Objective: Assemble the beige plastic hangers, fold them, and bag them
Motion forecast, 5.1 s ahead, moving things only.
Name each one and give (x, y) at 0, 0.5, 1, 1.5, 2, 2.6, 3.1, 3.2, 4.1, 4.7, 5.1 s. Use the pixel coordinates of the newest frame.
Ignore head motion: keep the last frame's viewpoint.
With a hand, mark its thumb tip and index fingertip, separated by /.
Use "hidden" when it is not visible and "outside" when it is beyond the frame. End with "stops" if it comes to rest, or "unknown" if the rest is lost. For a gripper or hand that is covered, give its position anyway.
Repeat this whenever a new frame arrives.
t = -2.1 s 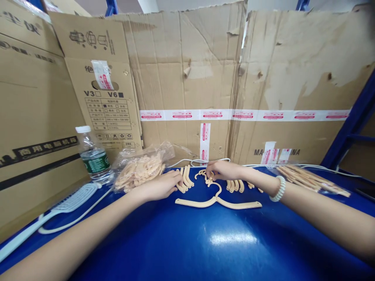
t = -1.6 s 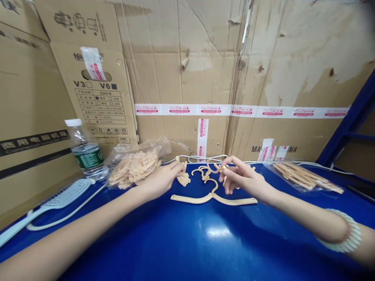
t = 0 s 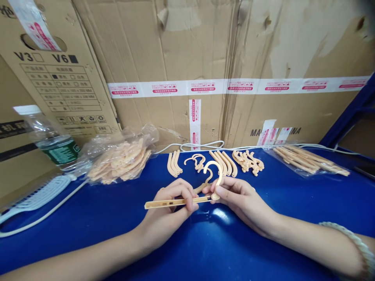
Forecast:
beige hanger hook: (216, 170) (212, 175) (214, 179) (213, 183) (211, 183) (192, 177) (198, 174) (198, 173) (191, 190) (191, 194) (192, 198)
beige hanger arm: (176, 203) (179, 209) (181, 215) (181, 192) (179, 193) (176, 190) (174, 189) (173, 188) (172, 187) (175, 187) (178, 188)
beige hanger arm: (216, 160) (216, 160) (216, 160) (216, 160) (216, 160) (217, 160) (220, 152) (215, 153) (218, 175) (226, 184) (227, 189)
left hand: (197, 202)/(190, 214) (198, 207)/(194, 220) (201, 214)/(197, 227) (200, 211)/(193, 203) (210, 215)/(200, 209) (206, 205)/(196, 202) (204, 203)/(198, 200) (203, 202)/(198, 199) (204, 205)/(189, 194) (205, 211)/(189, 198) (205, 214)/(191, 198)
right hand: (214, 188)/(213, 193) (210, 196)/(213, 201) (209, 198)/(216, 203) (207, 210)/(212, 208) (206, 210)/(207, 210) (222, 175)/(215, 171) (234, 146)/(227, 145) (235, 147)/(228, 146) (209, 199)/(211, 190) (208, 206)/(207, 203) (208, 213)/(207, 207)

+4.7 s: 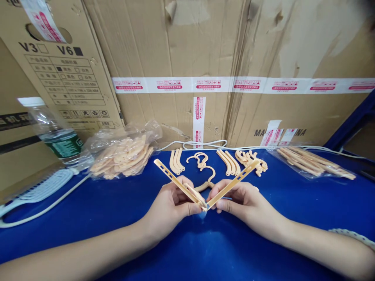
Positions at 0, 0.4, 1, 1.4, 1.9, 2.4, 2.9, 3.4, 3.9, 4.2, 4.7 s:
assembled beige plastic hanger: (209, 183) (209, 183) (209, 183) (209, 183) (209, 183) (209, 183) (209, 183) (209, 183) (211, 196) (207, 186) (207, 181)
beige hanger hook: (195, 192) (196, 196) (197, 184) (193, 169) (184, 137) (202, 148) (210, 169) (210, 172) (207, 175) (204, 168) (204, 165)
beige hanger arm: (179, 184) (182, 186) (177, 187) (171, 182) (150, 151) (170, 178) (188, 186) (188, 192) (188, 199) (186, 187) (186, 183)
beige hanger arm: (233, 183) (233, 188) (231, 197) (238, 192) (204, 176) (228, 182) (233, 191) (234, 190) (233, 197) (229, 186) (228, 181)
left hand: (208, 209)/(193, 196) (209, 213)/(195, 196) (206, 212)/(194, 199) (201, 197)/(186, 188) (179, 160)/(171, 159) (191, 175)/(185, 175) (177, 183)/(181, 187) (176, 196)/(177, 194) (177, 203)/(176, 207) (176, 190)/(180, 192) (179, 186)/(185, 188)
right hand: (212, 205)/(211, 202) (213, 212)/(211, 206) (210, 215)/(207, 208) (217, 202)/(220, 197) (237, 173)/(229, 159) (240, 180)/(231, 183) (252, 193)/(249, 198) (247, 200)/(241, 193) (251, 201)/(251, 200) (244, 189)/(241, 189) (241, 185)/(238, 185)

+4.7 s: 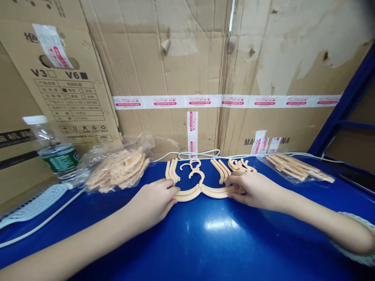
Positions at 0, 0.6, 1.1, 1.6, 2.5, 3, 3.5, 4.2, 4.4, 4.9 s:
beige hanger hook: (187, 165) (187, 165) (187, 165) (187, 165) (187, 165) (187, 165) (187, 165) (185, 163) (182, 155) (199, 165)
left hand: (175, 197)/(181, 198) (174, 202)/(177, 197) (166, 176)/(172, 179) (166, 178)/(173, 182) unknown
right hand: (233, 193)/(230, 193) (234, 197)/(234, 197) (237, 168)/(233, 172) (237, 168)/(233, 170) (238, 166)/(235, 169) (236, 169)/(232, 172) (202, 165)/(201, 166) (190, 168)/(192, 165) (190, 163)/(194, 164) (202, 187)/(213, 185)

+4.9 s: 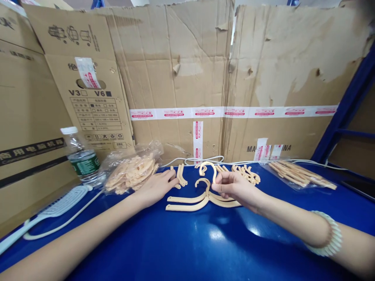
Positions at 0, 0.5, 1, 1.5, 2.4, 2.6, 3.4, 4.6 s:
beige hanger hook: (209, 167) (222, 191) (219, 195) (216, 180) (213, 184) (213, 184) (212, 190) (200, 181)
beige hanger arm: (174, 177) (195, 178) (199, 191) (189, 196) (190, 205) (191, 206) (189, 197) (184, 194)
left hand: (170, 181)/(178, 184) (185, 191)/(198, 195) (202, 205)/(192, 202) (199, 204)/(197, 203) (202, 209)/(200, 218) (202, 211)/(200, 220) (204, 209)/(194, 206) (208, 206)/(206, 206)
right hand: (209, 188)/(218, 187) (209, 202)/(211, 202) (209, 206)/(210, 207) (213, 194)/(212, 205) (209, 200)/(211, 208) (209, 200)/(211, 208) (207, 205)/(209, 210) (223, 177)/(221, 179)

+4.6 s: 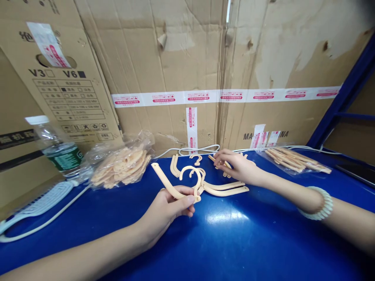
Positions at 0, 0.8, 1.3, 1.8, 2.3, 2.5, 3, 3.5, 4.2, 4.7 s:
beige hanger hook: (192, 172) (182, 182) (182, 193) (184, 195) (185, 190) (190, 183) (193, 175) (184, 157) (207, 173) (206, 176)
beige hanger arm: (171, 188) (169, 189) (167, 187) (172, 190) (174, 185) (175, 183) (176, 181) (162, 168) (184, 198) (184, 203)
beige hanger arm: (218, 163) (200, 167) (206, 168) (206, 178) (207, 178) (208, 178) (213, 180) (212, 180) (227, 194) (226, 197)
left hand: (200, 198)/(199, 197) (201, 199)/(195, 199) (200, 198)/(183, 194) (202, 206)/(194, 201) (200, 204)/(194, 200) (199, 203)/(195, 197) (198, 199)/(191, 196) (185, 177)/(178, 177) (179, 196)/(176, 196) (173, 200)/(169, 205)
right hand: (218, 166)/(216, 168) (213, 169)/(213, 164) (206, 188)/(203, 181) (202, 192)/(197, 189) (202, 196)/(198, 191) (203, 198)/(201, 191) (201, 202)/(201, 195) (219, 188)/(214, 178) (239, 189)/(240, 187) (240, 194)/(238, 194)

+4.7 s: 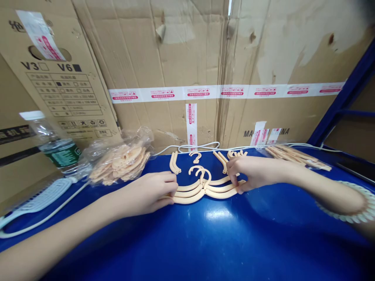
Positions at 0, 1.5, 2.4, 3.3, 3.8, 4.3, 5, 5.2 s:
beige hanger arm: (183, 200) (190, 196) (181, 198) stops
beige hanger hook: (197, 156) (197, 156) (197, 156) (181, 148) (204, 159) (235, 153) (215, 180) (204, 175)
beige hanger arm: (172, 164) (172, 164) (172, 164) (172, 164) (170, 164) (171, 166) (182, 166) (186, 186)
left hand: (172, 197)/(168, 202) (185, 211)/(185, 218) (166, 171)/(174, 169) (167, 172)/(174, 173) (167, 170)/(172, 175) (168, 172)/(175, 172) (178, 181)/(185, 185) (195, 202)/(186, 204)
right hand: (239, 191)/(237, 191) (239, 181)/(241, 183) (208, 161)/(202, 162) (195, 153)/(192, 149) (217, 161)/(213, 156) (239, 154)/(233, 150) (222, 188)/(214, 178) (218, 192)/(208, 184)

